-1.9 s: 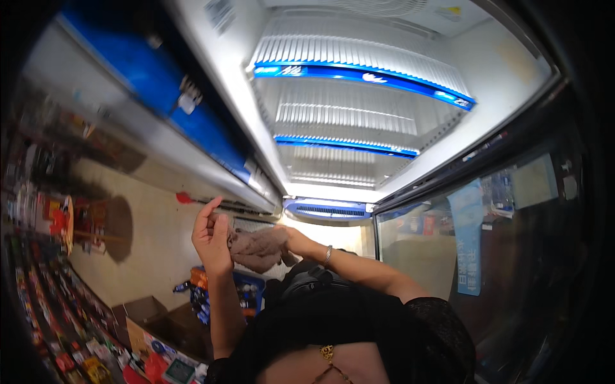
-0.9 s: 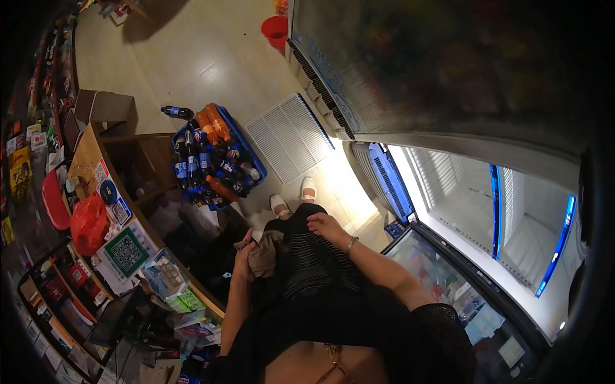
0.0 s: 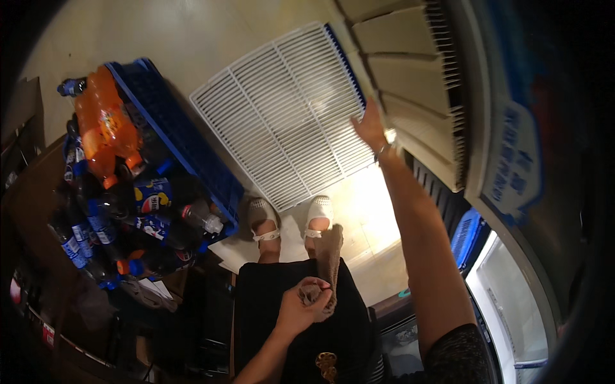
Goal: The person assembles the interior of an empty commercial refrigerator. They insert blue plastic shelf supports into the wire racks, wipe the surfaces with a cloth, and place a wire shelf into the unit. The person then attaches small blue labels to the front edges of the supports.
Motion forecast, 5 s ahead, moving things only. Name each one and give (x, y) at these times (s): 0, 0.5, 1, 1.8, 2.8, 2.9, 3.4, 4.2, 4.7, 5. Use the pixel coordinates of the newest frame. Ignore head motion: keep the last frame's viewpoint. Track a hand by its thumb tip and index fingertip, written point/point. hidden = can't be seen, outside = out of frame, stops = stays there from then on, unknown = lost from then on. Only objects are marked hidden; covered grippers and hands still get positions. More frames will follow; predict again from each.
brown cleaning cloth: (323, 280) (314, 282) (304, 304) outside outside outside hidden (521, 365) hidden hidden
white wire shelf with blue front strip: (286, 117) (289, 119) (267, 162) outside outside outside outside outside outside outside
blue 4.0 price label: hidden hidden (265, 88) outside hidden hidden hidden hidden hidden hidden
left hand: (327, 292)/(326, 288) (328, 293)/(327, 289) (296, 302)/(297, 281) outside unknown
right hand: (351, 119)/(368, 99) (363, 113)/(374, 105) (302, 197)/(307, 183) outside outside outside unknown

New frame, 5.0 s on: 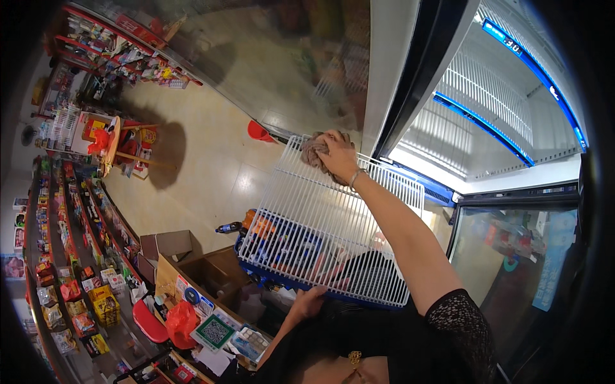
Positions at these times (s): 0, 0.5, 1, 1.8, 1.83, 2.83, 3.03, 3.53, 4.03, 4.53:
brown cleaning cloth: (316, 152) (286, 262) (439, 291) (436, 289) (437, 287) (463, 224) (463, 207) (463, 193) (459, 193) (463, 177)
white wire shelf with blue front strip: (333, 221) (337, 222) (363, 236) (449, 213) (451, 211) (452, 163) (450, 150) (448, 137) (454, 141) (457, 135)
left hand: (323, 288)/(330, 272) (320, 287)/(322, 276) (325, 267)/(334, 251) (417, 251)/(426, 243) (419, 248)/(428, 241) (406, 174)/(406, 165) (412, 161)/(409, 149) (415, 143)/(416, 136) (412, 147)/(412, 136) (415, 132)/(415, 129)
right hand: (317, 156)/(318, 145) (296, 270)/(286, 259) (455, 280)/(445, 277) (459, 277)/(445, 265) (461, 273)/(446, 261) (477, 209)/(472, 195) (477, 194)/(473, 178) (479, 182)/(475, 168) (474, 183)/(471, 168) (479, 168)/(472, 161)

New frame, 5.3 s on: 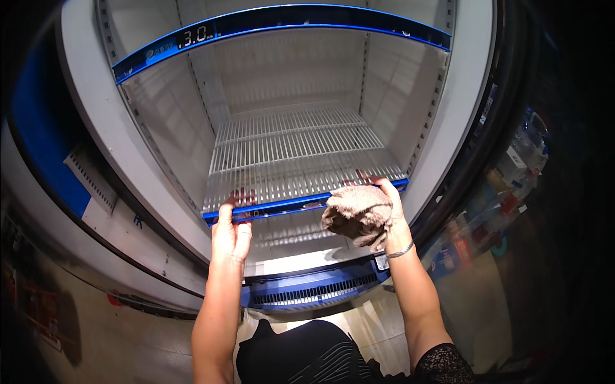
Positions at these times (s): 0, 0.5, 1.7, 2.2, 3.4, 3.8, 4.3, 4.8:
brown cleaning cloth: (357, 215) (365, 215) (372, 215) (379, 212) (357, 221) (354, 231) (353, 243) (288, 293)
left hand: (230, 200)/(234, 194) (229, 199)/(245, 195) (249, 198)/(256, 193) (255, 195)/(264, 194) (232, 203)/(239, 199) (226, 201)/(234, 197) (224, 200)/(237, 201) (267, 273)/(284, 262)
right hand: (374, 176)/(351, 179) (381, 173)/(347, 187) (380, 173)/(358, 189) (388, 169)/(363, 194) (377, 178)/(357, 186) (370, 186)/(361, 199) (359, 197)/(347, 206) (288, 279)/(284, 267)

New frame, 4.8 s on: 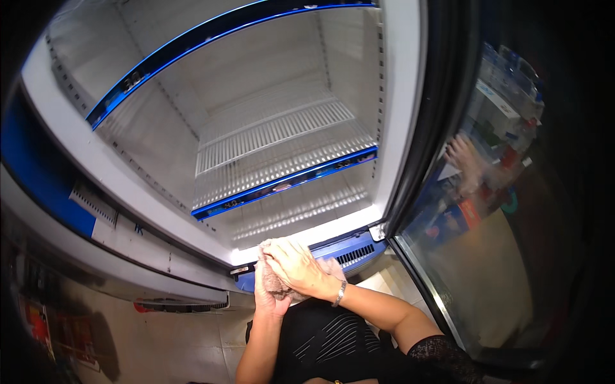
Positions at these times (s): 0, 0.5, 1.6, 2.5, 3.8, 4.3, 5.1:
brown cleaning cloth: (277, 275) (238, 263) (234, 253) (250, 258) (246, 267) (263, 285) (249, 247)
blue 4.0 price label: (227, 204) (227, 204) (218, 209) (195, 218) hidden hidden (234, 213)
left hand: (256, 258)/(273, 246) (234, 255)/(228, 249) (218, 235)/(200, 218) (237, 239)/(209, 219) (210, 250)/(205, 241) (243, 262)/(238, 254) (232, 215)/(234, 218)
right hand: (274, 261)/(269, 251) (280, 227)/(282, 224) (273, 215)/(239, 204) (243, 230)/(215, 210) (198, 259)/(190, 256) (233, 262)/(228, 255) (334, 167)/(342, 164)

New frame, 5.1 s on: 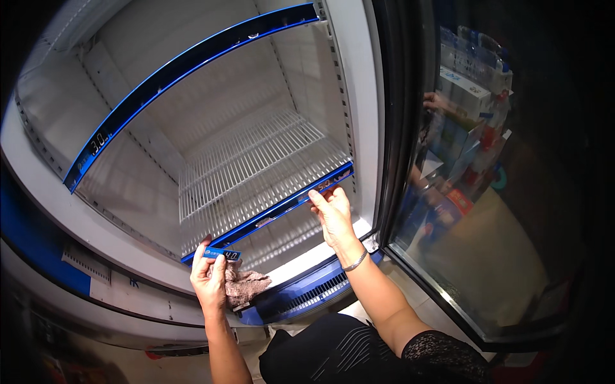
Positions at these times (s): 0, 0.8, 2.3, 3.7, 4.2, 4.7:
blue 5.0 price label: (320, 188) (350, 171) (343, 11) (353, 13) stops
right hand: (313, 191)/(321, 186) (362, 170)/(358, 173) (357, 31)/(363, 30) (341, 22)/(348, 9) stops

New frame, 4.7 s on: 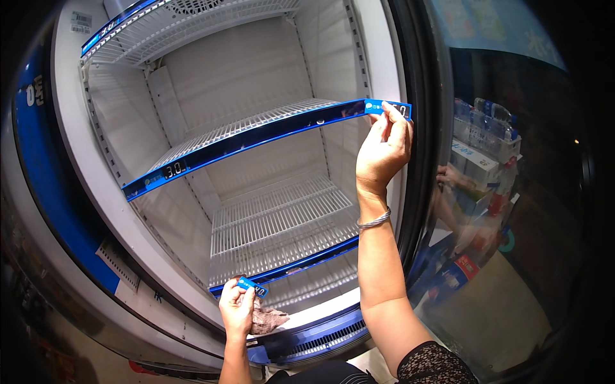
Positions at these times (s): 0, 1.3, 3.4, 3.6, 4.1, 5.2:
right hand: (382, 116)/(386, 104) (382, 115)/(387, 105) (375, 111)/(381, 106) (374, 112)/(381, 105) (373, 113)/(386, 109) (375, 112)/(400, 100)

